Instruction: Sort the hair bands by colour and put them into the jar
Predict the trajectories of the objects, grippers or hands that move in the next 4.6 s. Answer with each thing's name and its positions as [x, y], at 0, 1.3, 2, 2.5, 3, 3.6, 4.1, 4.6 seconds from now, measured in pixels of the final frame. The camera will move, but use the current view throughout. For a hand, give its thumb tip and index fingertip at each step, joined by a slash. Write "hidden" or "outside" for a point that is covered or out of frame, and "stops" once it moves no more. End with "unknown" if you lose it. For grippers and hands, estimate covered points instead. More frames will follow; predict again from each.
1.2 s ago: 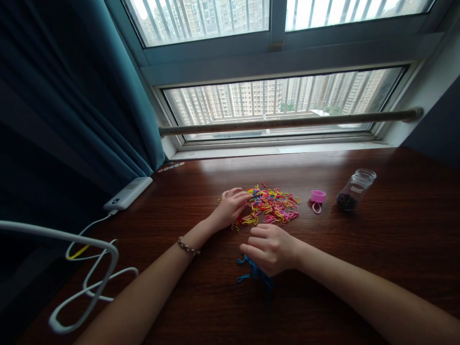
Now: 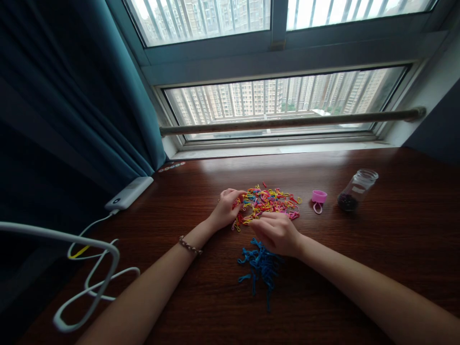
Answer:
pile of multicoloured hair bands: [266, 203] [259, 203] [262, 206] [262, 206] [262, 205] [256, 207] [263, 201] [263, 205]
left hand: [241, 204]/[247, 195] [267, 231]/[269, 234] [243, 202]/[245, 203] [242, 206]/[243, 206] [242, 208]/[242, 208] [241, 199]/[242, 197] [250, 209]/[249, 210] [254, 211]/[258, 207]
right hand: [257, 229]/[252, 229] [277, 197]/[273, 193] [282, 187]/[279, 188] [281, 189]/[278, 188] [281, 188]/[278, 187] [268, 199]/[265, 200] [256, 220]/[259, 228] [277, 197]/[271, 196]

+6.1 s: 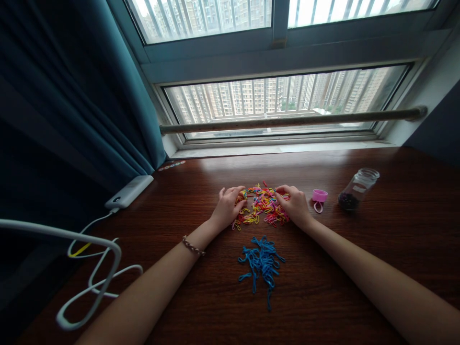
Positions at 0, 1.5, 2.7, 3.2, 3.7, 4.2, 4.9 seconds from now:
blue hair band: hidden hidden hidden hidden [277, 190] [256, 203] [254, 239]
left hand: [244, 201]/[247, 191] [238, 191]/[238, 188] [239, 193]/[239, 188] [239, 193]/[240, 190] [240, 192]/[240, 189] [256, 203]/[252, 202] [226, 195]/[229, 188]
right hand: [277, 193]/[275, 193] [277, 193]/[274, 187] [279, 190]/[277, 189] [280, 188]/[277, 188] [276, 191]/[274, 191] [260, 208]/[255, 208] [257, 243]/[254, 237]

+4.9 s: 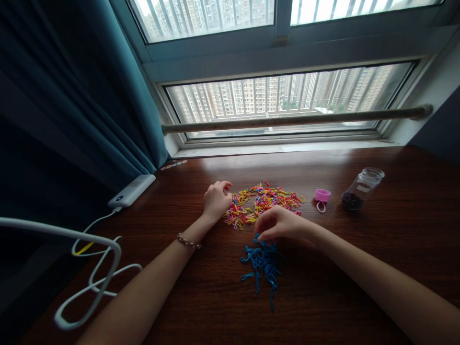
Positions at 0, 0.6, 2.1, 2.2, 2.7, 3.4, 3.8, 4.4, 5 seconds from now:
blue hair band: hidden hidden hidden hidden [248, 194] [272, 245] [269, 246] hidden hidden
left hand: [228, 194]/[231, 187] [238, 201]/[233, 206] [235, 196]/[242, 193] [238, 195]/[240, 192] [251, 197]/[249, 196] [272, 249]/[271, 248] [269, 248]/[266, 246] [248, 199]/[251, 188] [243, 195]/[248, 193]
right hand: [260, 242]/[257, 236] [262, 215]/[256, 200] [275, 195]/[270, 194] [273, 198]/[267, 192] [268, 205]/[262, 204] [285, 183]/[276, 187] [276, 193]/[275, 189] [259, 239]/[256, 242] [271, 203]/[265, 202]

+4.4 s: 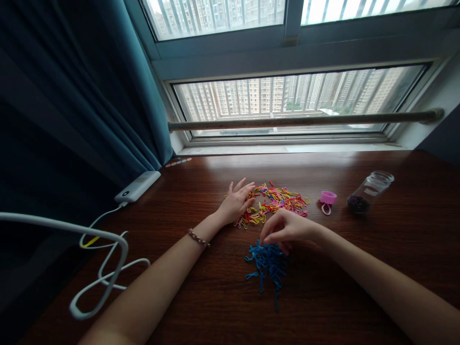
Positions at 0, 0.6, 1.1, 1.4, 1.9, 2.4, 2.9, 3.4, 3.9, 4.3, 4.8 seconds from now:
blue hair band: hidden hidden hidden hidden hidden hidden [271, 214] [282, 245] hidden hidden hidden
blue hair band: hidden hidden hidden hidden hidden hidden hidden hidden [287, 186] [254, 250] hidden
left hand: [253, 198]/[256, 187] [249, 194]/[253, 192] [244, 192]/[241, 193] [245, 192]/[240, 197] [245, 192]/[246, 190] [244, 190]/[246, 190] [271, 215]/[270, 217] [281, 246]/[282, 248] [272, 214]/[270, 213] [260, 201]/[265, 190] [257, 200]/[260, 194]
right hand: [266, 239]/[262, 242] [276, 203]/[270, 202] [277, 202]/[270, 199] [278, 201]/[270, 200] [282, 195]/[276, 195] [265, 224]/[267, 236] [285, 194]/[282, 192] [285, 193]/[282, 192] [289, 185]/[286, 186] [260, 252]/[258, 251] [293, 184]/[289, 194]

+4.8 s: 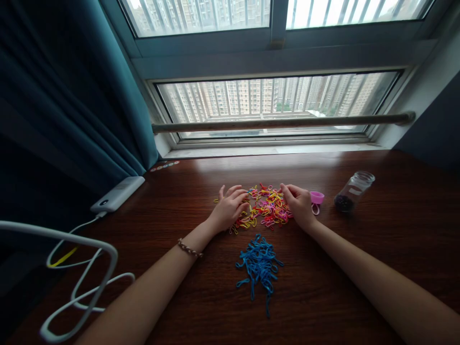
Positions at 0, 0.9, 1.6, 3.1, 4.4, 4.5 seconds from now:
left hand: [246, 204]/[250, 197] [261, 240]/[263, 242] [249, 207]/[254, 199] [246, 205]/[246, 207] [243, 203]/[243, 200] [245, 205]/[247, 201]
right hand: [281, 187]/[278, 196] [278, 189]/[272, 189] [272, 196]/[265, 191] [279, 196]/[275, 191] [281, 194]/[277, 191] [280, 196]/[275, 195]

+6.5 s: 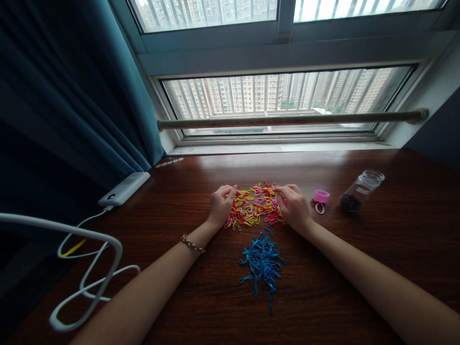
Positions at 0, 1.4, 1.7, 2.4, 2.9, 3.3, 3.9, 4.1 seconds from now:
left hand: [236, 188]/[240, 196] [237, 190]/[239, 189] [243, 195]/[242, 189] [246, 192]/[249, 189] [268, 205]/[270, 207] [271, 209]/[274, 210] [263, 204]/[265, 204] [263, 204]/[265, 204]
right hand: [278, 197]/[271, 194] [274, 213]/[267, 221] [275, 201]/[264, 199] [274, 188]/[273, 187] [280, 213]/[277, 211] [287, 209]/[283, 208] [272, 205]/[270, 204] [271, 204]/[270, 205]

